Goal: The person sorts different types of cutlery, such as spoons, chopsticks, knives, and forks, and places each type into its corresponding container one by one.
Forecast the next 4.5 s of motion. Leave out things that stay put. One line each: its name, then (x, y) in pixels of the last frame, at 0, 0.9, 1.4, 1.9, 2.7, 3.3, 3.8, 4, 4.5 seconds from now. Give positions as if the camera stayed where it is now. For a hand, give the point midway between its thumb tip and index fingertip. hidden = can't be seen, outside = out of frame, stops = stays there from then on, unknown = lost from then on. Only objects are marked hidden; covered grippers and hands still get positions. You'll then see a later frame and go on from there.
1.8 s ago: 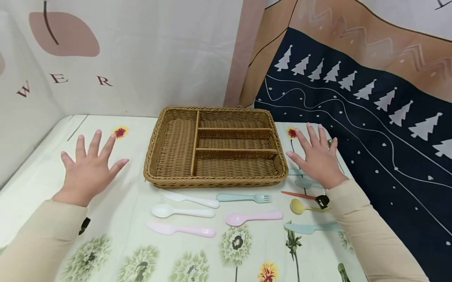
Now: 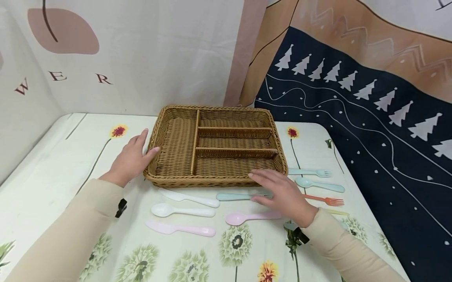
light blue plastic fork: (244, 197) (244, 197) (239, 196) (239, 196) (240, 195) (244, 175) (244, 162) (243, 163) (240, 167)
right hand: (244, 188) (235, 200) (236, 198) (237, 199) (237, 195) (239, 177) (238, 165) (236, 165) (232, 169)

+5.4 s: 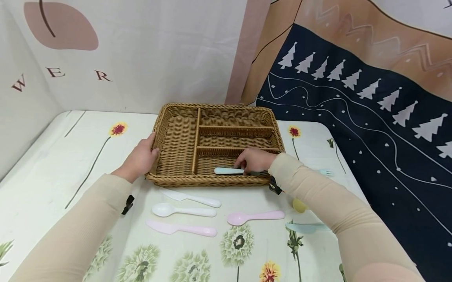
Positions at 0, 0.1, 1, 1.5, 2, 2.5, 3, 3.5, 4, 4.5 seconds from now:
right hand: (233, 172) (233, 172) (245, 152) (269, 149) (289, 154) (301, 169) (305, 184) (306, 194) (306, 198) (306, 199)

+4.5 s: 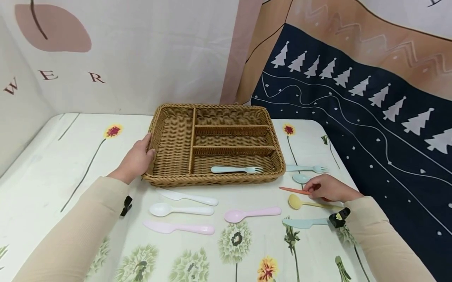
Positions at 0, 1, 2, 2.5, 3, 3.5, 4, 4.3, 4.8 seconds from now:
orange plastic fork: (309, 193) (303, 162) (271, 144) (257, 144) (248, 147) (243, 154) (239, 161) (239, 165) (239, 168)
right hand: (301, 195) (296, 164) (264, 146) (250, 146) (240, 150) (236, 156) (233, 163) (232, 166) (232, 170)

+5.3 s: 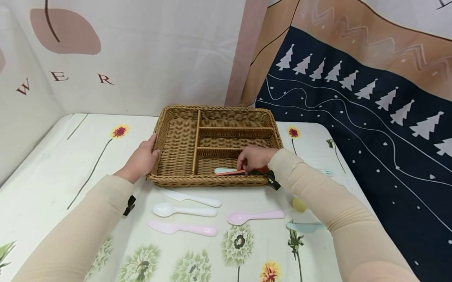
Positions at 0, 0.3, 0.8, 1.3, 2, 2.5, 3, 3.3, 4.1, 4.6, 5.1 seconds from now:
right hand: (237, 172) (238, 171) (239, 163) (249, 149) (277, 141) (287, 145) (291, 153) (293, 158) (296, 169) (299, 173) (298, 174)

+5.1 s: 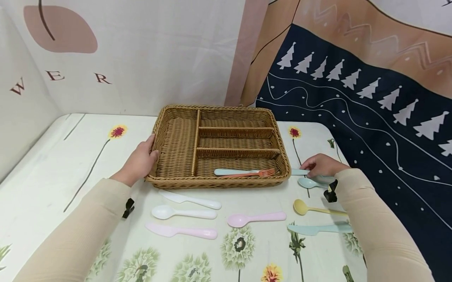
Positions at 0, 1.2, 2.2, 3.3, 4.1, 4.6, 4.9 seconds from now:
light blue plastic fork: (310, 172) (318, 152) (293, 139) (256, 145) (243, 159) (241, 163) (240, 167)
right hand: (299, 175) (305, 151) (280, 139) (243, 147) (230, 160) (228, 165) (228, 169)

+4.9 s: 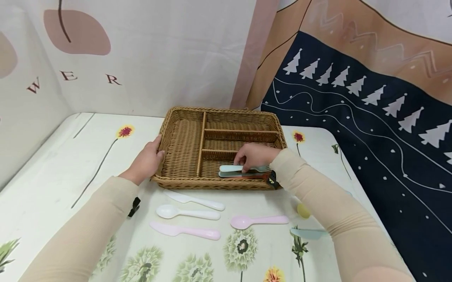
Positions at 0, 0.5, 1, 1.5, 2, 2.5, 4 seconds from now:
right hand: (232, 171) (232, 175) (233, 174) (235, 169) (236, 161) (242, 156) (260, 194)

